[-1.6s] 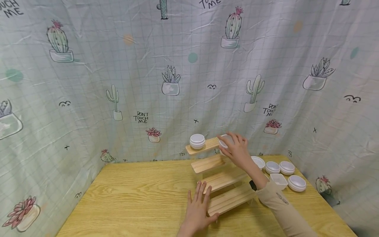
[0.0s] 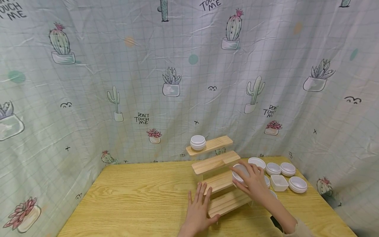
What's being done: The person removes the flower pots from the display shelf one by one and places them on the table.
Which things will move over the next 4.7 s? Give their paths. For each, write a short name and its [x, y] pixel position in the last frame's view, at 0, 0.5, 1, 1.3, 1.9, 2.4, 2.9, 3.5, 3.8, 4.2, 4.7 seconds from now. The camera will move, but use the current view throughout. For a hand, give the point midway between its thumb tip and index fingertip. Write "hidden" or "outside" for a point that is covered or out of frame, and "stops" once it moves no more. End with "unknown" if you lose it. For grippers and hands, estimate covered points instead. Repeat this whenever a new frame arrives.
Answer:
white tapered flower pot: [240, 174] [247, 182] [255, 188] [261, 191] [270, 195] [279, 197] [286, 199] stops
right hand: [231, 174] [238, 183] [246, 190] [250, 192] [260, 196] [267, 196] [274, 197] [278, 197] stops

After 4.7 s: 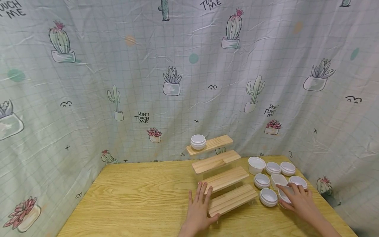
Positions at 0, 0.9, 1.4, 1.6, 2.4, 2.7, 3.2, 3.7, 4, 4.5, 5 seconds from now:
right hand: [276, 194] [276, 194] [278, 195] [279, 195] [268, 190] [264, 187] [251, 182] [237, 176] [230, 170] [219, 160] [210, 151]

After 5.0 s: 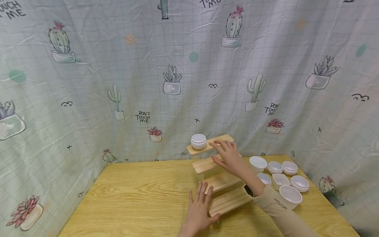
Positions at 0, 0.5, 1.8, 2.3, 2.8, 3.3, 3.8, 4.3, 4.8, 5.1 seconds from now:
small round white flower pot: [198, 142] [198, 142] [198, 142] [198, 141] [199, 141] [200, 143] [202, 147] [205, 152] [209, 159] [212, 163]
right hand: [210, 151] [199, 144] [190, 141] [190, 142] [190, 142] [191, 144] [194, 147] [197, 153] [201, 159] [204, 163]

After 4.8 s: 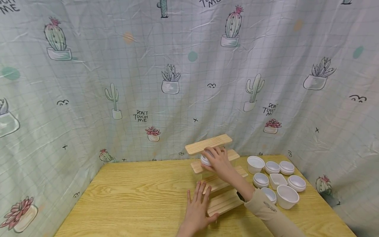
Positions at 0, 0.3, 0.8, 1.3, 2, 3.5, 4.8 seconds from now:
small round white flower pot: [208, 159] [211, 163] [218, 172] [227, 180] [240, 187] [281, 198] [310, 198]
right hand: [200, 159] [202, 163] [209, 172] [218, 180] [232, 188] [270, 196] [299, 196]

